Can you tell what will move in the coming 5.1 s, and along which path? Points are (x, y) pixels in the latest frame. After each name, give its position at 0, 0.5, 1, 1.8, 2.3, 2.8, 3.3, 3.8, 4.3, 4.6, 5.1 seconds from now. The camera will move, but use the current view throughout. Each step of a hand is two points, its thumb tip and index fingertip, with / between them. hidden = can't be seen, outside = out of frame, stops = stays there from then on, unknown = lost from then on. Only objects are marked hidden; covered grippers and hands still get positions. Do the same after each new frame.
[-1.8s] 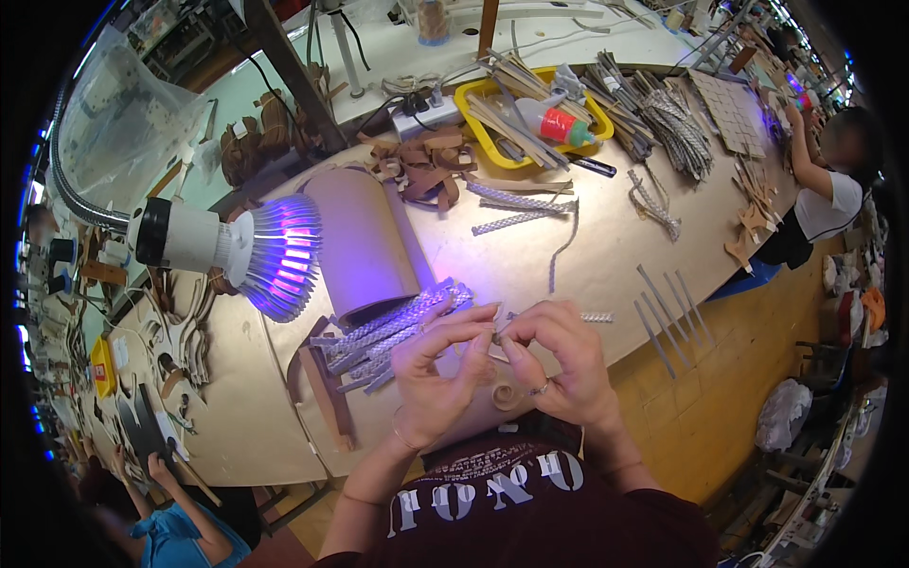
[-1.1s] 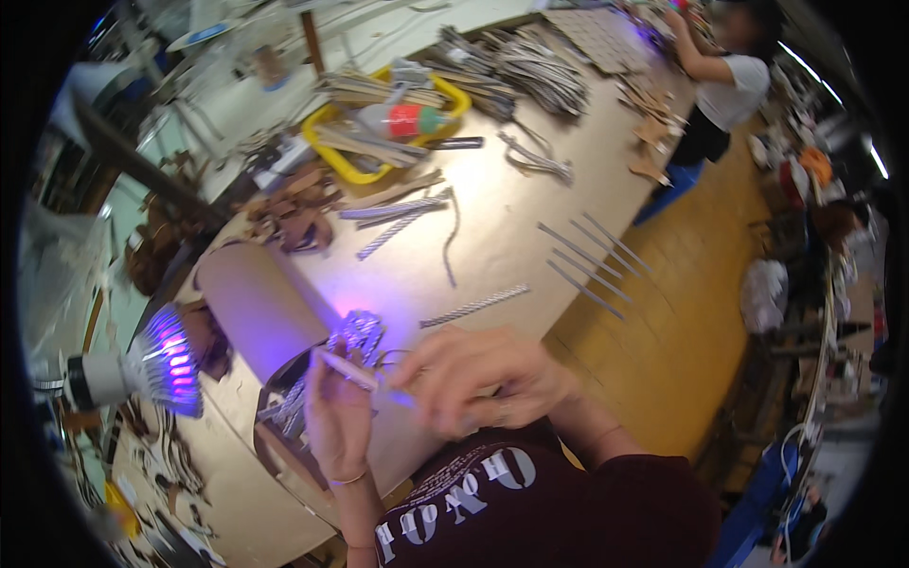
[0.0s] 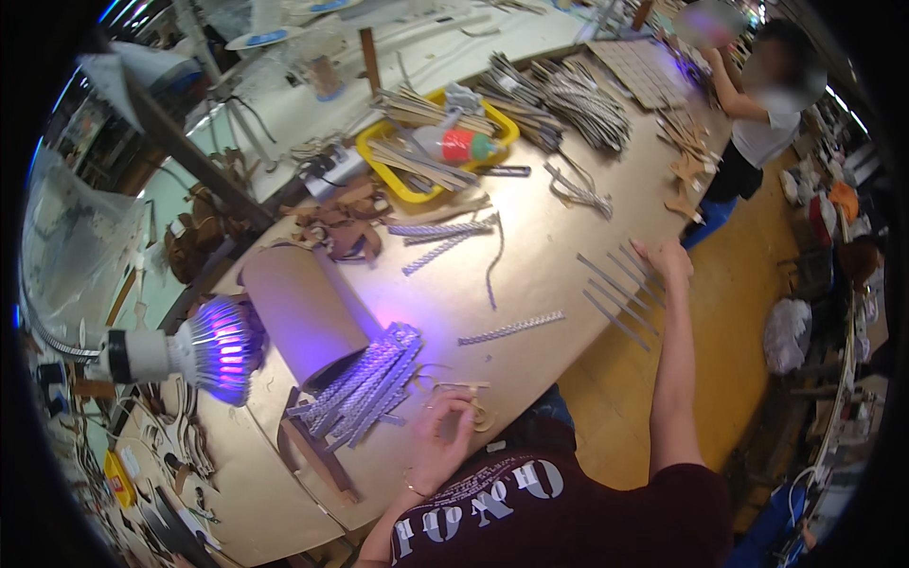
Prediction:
thin gray adhesive strip: hidden hidden hidden (446, 158) (398, 366) (440, 355) (388, 361) (392, 362) (392, 360) (394, 359) (438, 368)
tan backing paper strip: (460, 395) (432, 433) hidden hidden hidden hidden hidden hidden hidden hidden hidden
left hand: (471, 412)/(468, 410) (448, 429)/(440, 429) (431, 422)/(423, 415) (440, 409)/(437, 403) (363, 378)/(356, 342) (400, 380)/(381, 357) (420, 384)/(424, 364) (425, 382)/(430, 362) (427, 382)/(431, 359) (430, 381)/(432, 358) (439, 385)/(435, 360)
right hand: (635, 247)/(664, 245) (504, 198)/(510, 192) (458, 168)/(465, 166) (448, 160)/(457, 157) (457, 368)/(459, 368) (463, 344)/(464, 335) (447, 390)/(438, 389) (448, 382)/(440, 381) (451, 383)/(448, 381) stops

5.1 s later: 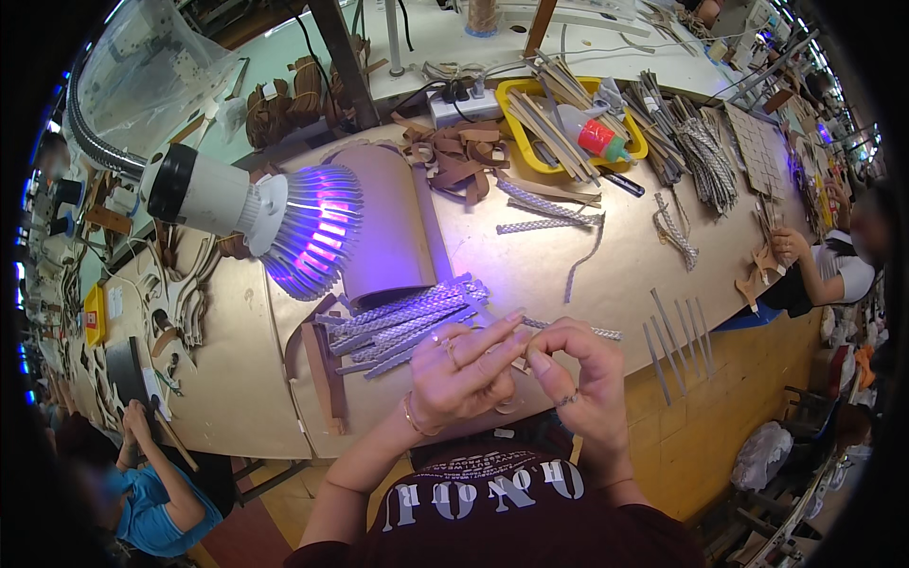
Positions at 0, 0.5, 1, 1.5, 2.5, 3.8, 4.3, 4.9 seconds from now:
thin gray adhesive strip: (520, 338) (477, 298) (480, 298) (527, 333) (518, 327) (506, 295) (483, 282) (508, 331)
left hand: (505, 354)/(523, 330) (506, 355)/(520, 329) (503, 351)/(520, 328) (510, 355)/(525, 322) (504, 338)/(517, 317) (501, 335)/(509, 311) (418, 286)/(447, 249) (485, 336)/(496, 287)
right hand: (530, 358)/(529, 357) (532, 358)/(530, 358) (534, 356)/(528, 353) (528, 347)/(530, 339) (518, 347)/(525, 333) (516, 342)/(518, 337) (522, 367)/(525, 370) (527, 356)/(527, 344)

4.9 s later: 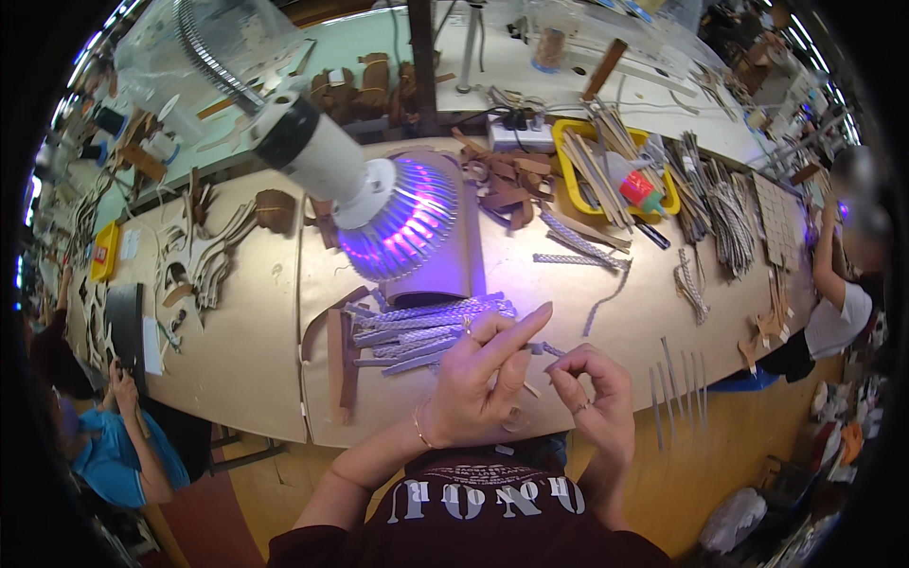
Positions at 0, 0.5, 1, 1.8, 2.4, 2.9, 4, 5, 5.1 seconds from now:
thin gray adhesive strip: (541, 348) (530, 341) (493, 321) (495, 322) (492, 322) (492, 322) (501, 312) (742, 408) (724, 389)
tan backing paper strip: hidden hidden hidden hidden hidden hidden hidden (470, 357) (492, 379)
left hand: (524, 348)/(544, 306) (506, 370)/(517, 336) (487, 354)/(509, 335) (503, 360)/(516, 336) (505, 357)/(510, 328) (507, 356)/(513, 325) (476, 311)/(488, 311) (457, 334)/(468, 338) (483, 361)/(488, 368)
right hand: (551, 375)/(551, 364) (536, 363)/(532, 351) (530, 362)/(521, 357) (534, 366)/(525, 360) (524, 358)/(521, 352) (529, 353)/(526, 350) (533, 401)/(542, 387) (738, 401)/(742, 387) (715, 386)/(718, 377)

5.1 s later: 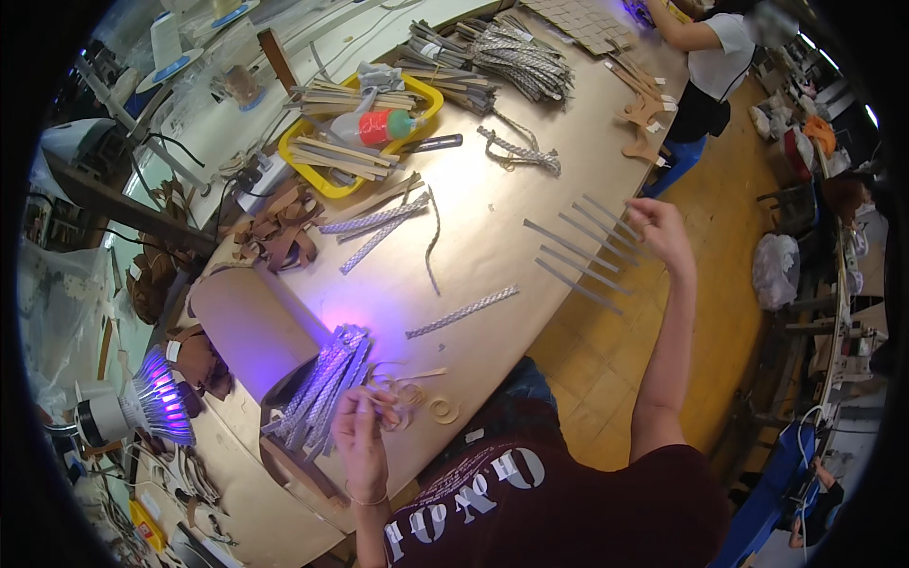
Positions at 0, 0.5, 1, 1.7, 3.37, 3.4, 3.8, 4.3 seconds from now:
thin gray adhesive strip: (633, 216) (613, 220) stops
thin gray adhesive strip: hidden hidden hidden hidden (359, 121) (353, 119) (363, 106) (357, 369)
tan backing paper strip: (384, 405) (429, 403) (405, 410) (393, 408) hidden hidden hidden hidden
left hand: (362, 399)/(374, 398) (415, 396)/(428, 397) (399, 409)/(408, 408) (388, 421)/(394, 412) (387, 404)/(384, 393) (388, 405)/(385, 394) (373, 394)/(371, 382) (308, 365)/(313, 325)
right hand: (628, 214)/(626, 202) (557, 229)/(572, 211) (583, 242)/(615, 232) (424, 172)/(438, 168) (387, 151)/(400, 153) (387, 153)/(399, 155) (380, 146)/(392, 144) (430, 391)/(432, 379)

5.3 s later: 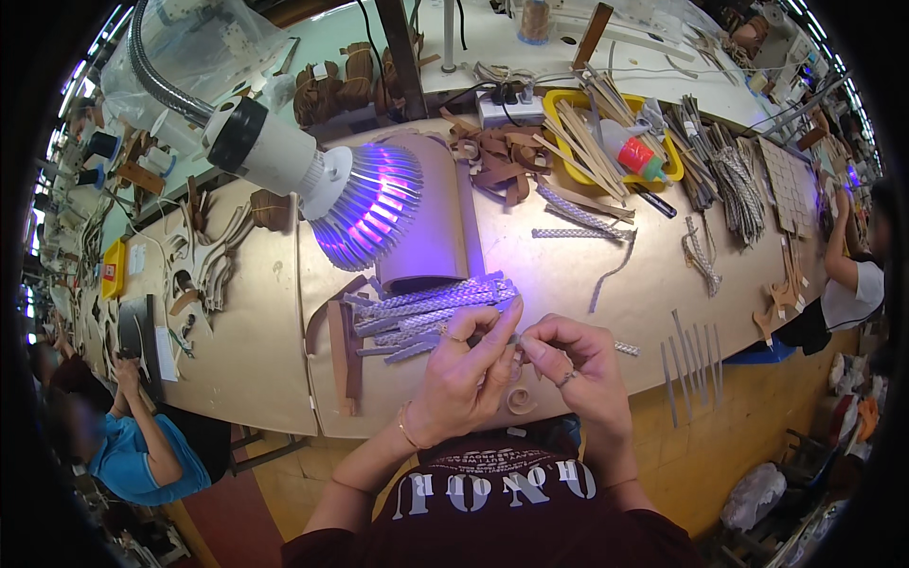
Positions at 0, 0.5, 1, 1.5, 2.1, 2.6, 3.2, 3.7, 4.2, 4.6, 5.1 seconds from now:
thin gray adhesive strip: (513, 339) (507, 332) (468, 324) (294, 327) (513, 374) (658, 375) (653, 370) (655, 387) stops
thin gray adhesive strip: hidden hidden hidden hidden hidden hidden hidden hidden (608, 176) (608, 179) (519, 322)
tan backing paper strip: hidden hidden (517, 338) (525, 358) hidden hidden hidden hidden hidden hidden hidden
left hand: (512, 348)/(522, 299) (509, 350)/(507, 301) (436, 322)/(438, 315) (236, 320)/(247, 309) (513, 378)/(507, 371) (552, 406)/(573, 371) (518, 406)/(537, 379) (529, 401)/(542, 378) (510, 378)/(517, 357) (531, 367)/(541, 342) (489, 294)/(484, 257)
right hand: (528, 347)/(516, 346) (522, 349)/(522, 341) (548, 351)/(548, 348) (544, 371)/(556, 367) (507, 404)/(488, 404) (642, 373)/(634, 380) (644, 367)/(649, 401) (663, 279)/(671, 282) (614, 196)/(617, 196) (613, 195)/(619, 196) (551, 358)/(549, 361)

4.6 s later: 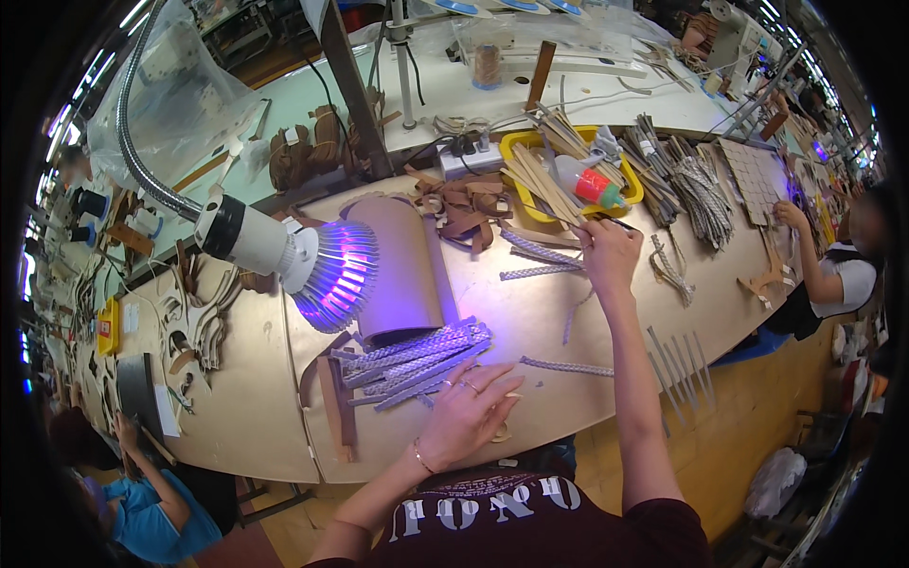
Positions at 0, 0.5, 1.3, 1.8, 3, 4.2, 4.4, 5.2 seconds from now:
thin gray adhesive strip: (568, 213) (493, 361) (520, 370) (520, 367) (516, 366) (528, 333) (481, 358) (433, 352)
left hand: (511, 401)/(517, 377) (459, 339)/(452, 306) (509, 388)/(513, 349) (507, 389)/(510, 346) (497, 371)/(508, 342) (492, 366)/(497, 354) (461, 348)/(478, 351) (409, 347)/(420, 349)
right hand: (574, 228)/(581, 228) (530, 390)/(529, 394) (521, 386)/(518, 383) (522, 382)/(519, 379) unknown

